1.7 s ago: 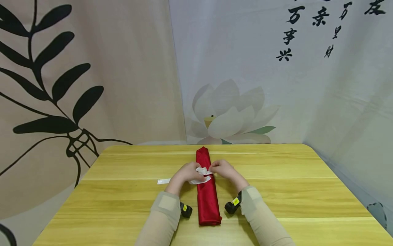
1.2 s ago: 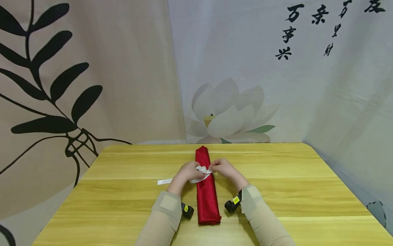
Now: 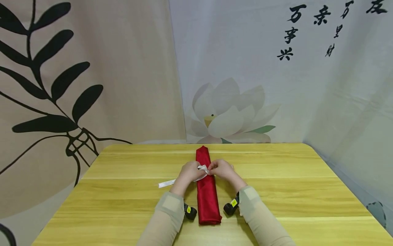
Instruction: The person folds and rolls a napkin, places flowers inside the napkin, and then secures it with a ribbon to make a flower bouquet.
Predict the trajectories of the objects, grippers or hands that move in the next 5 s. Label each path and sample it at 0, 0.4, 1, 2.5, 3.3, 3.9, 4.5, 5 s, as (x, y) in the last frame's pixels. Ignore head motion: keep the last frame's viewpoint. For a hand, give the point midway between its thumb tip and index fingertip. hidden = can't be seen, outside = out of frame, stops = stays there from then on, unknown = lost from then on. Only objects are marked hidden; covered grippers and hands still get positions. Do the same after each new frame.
right hand: (205, 171) (204, 169) (205, 167) (209, 163) (212, 165) stops

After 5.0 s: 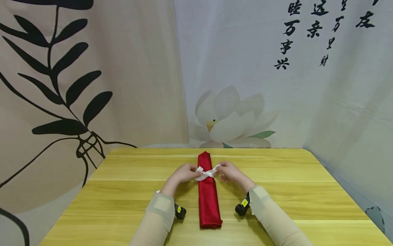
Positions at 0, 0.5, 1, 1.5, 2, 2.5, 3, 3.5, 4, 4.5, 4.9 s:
left hand: (197, 175) (189, 178) (184, 178) (178, 176) (173, 177) (171, 177) (170, 176) (168, 175) (166, 176) (163, 177) (159, 177)
right hand: (212, 169) (218, 170) (224, 171) (227, 171) (234, 173) (240, 175) (243, 173) (243, 171) (242, 171) (244, 173) (246, 172)

